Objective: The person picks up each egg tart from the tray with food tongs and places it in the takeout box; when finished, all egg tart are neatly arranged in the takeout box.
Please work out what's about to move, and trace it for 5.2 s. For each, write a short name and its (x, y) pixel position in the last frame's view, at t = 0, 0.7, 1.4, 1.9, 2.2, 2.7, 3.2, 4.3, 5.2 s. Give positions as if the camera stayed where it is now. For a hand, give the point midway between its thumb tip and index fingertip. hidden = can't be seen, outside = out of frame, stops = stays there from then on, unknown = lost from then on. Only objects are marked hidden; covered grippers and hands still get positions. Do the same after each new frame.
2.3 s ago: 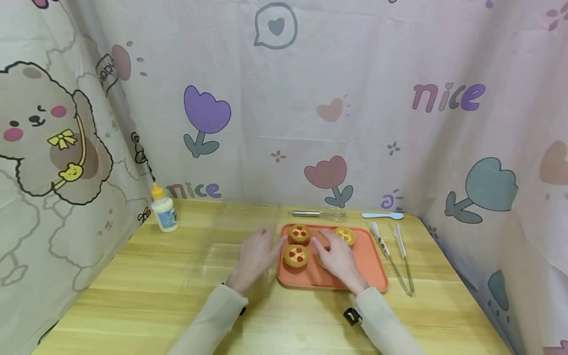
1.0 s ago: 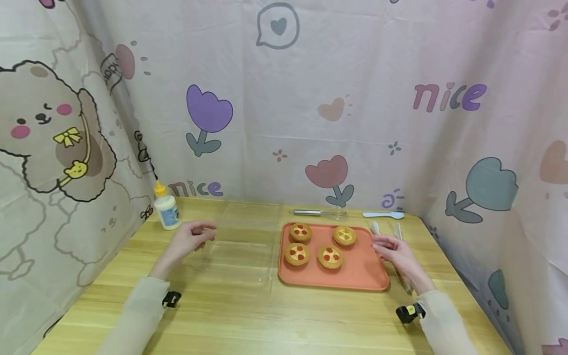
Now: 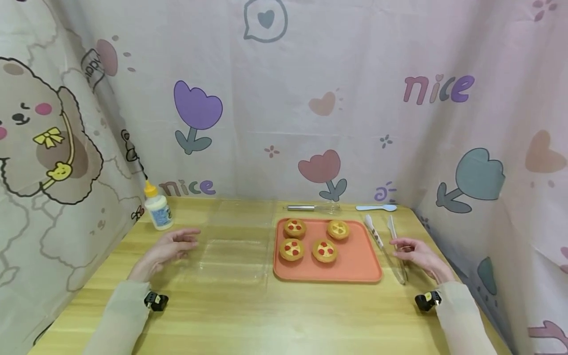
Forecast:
metal food tongs with white tips: (389, 245) (389, 245) (390, 239) (389, 232) (388, 226) (375, 223) (366, 230) (359, 239) (356, 233)
right hand: (389, 252) (388, 256) (391, 246) (391, 244) (393, 240) (387, 238) (382, 244) (373, 248) (371, 242)

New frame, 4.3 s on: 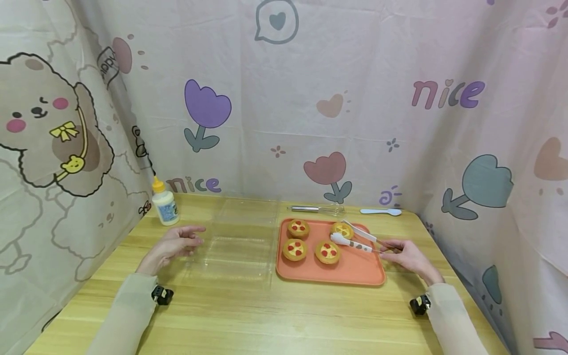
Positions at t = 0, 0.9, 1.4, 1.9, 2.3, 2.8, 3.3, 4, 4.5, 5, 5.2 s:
metal food tongs with white tips: (362, 241) (361, 234) (347, 227) (326, 222) (310, 226) (296, 231) (284, 233) (267, 236) (256, 239) stops
egg tart with yellow fruit topping: (343, 232) (339, 226) (325, 216) (306, 213) (290, 218) (274, 223) (263, 228) (246, 233) (236, 236) (236, 230) (234, 232)
right hand: (377, 251) (375, 245) (362, 237) (340, 234) (325, 237) (311, 241) (300, 243) (280, 243) (269, 243) stops

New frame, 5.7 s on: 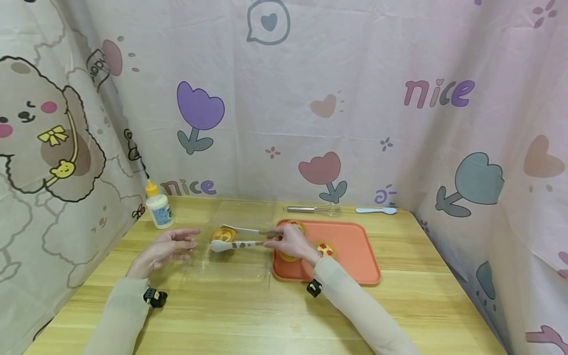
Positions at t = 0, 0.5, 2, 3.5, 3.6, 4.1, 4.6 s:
metal food tongs with white tips: (244, 238) (240, 241) (240, 239) (277, 231) (282, 231) (293, 234) (313, 235)
right hand: (257, 241) (252, 243) (253, 240) (291, 240) (296, 240) (309, 240) (330, 244)

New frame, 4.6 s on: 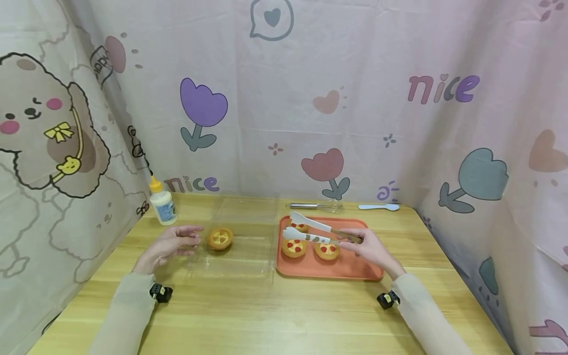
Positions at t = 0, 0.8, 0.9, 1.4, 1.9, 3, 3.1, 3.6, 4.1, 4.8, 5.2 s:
metal food tongs with white tips: (316, 232) (343, 235) (344, 236) (349, 242) (351, 248) (352, 249) (352, 249) (347, 243) (335, 236) (315, 234) (309, 231)
egg tart with red fruit topping: (327, 249) (327, 249) (327, 249) (327, 249) (327, 249) (327, 248) (327, 247) (322, 240) (311, 231) (290, 229) (284, 227)
right hand: (334, 241) (362, 245) (364, 245) (370, 250) (372, 255) (371, 256) (371, 255) (366, 251) (355, 246) (333, 242) (326, 238)

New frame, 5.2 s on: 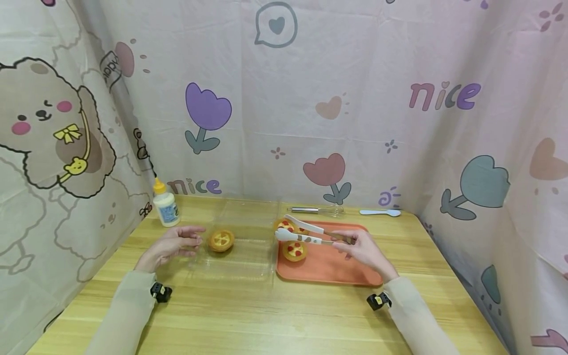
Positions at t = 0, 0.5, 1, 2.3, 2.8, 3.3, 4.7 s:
metal food tongs with white tips: (310, 235) (296, 235) (280, 241) (254, 251) stops
egg tart with red fruit topping: (284, 230) (271, 232) (254, 239) (232, 257) (228, 258) (229, 259) (223, 261)
right hand: (327, 242) (313, 241) (296, 244) (269, 252) (265, 252) (268, 250) (269, 250)

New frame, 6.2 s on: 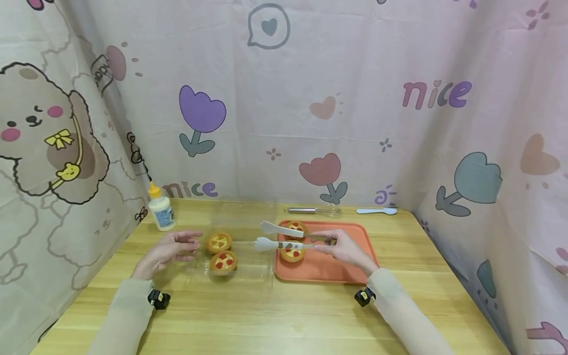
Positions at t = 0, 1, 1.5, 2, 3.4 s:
metal food tongs with white tips: (290, 240) (309, 241) (313, 246) (315, 248) (316, 251)
right hand: (305, 244) (326, 246) (332, 250) stops

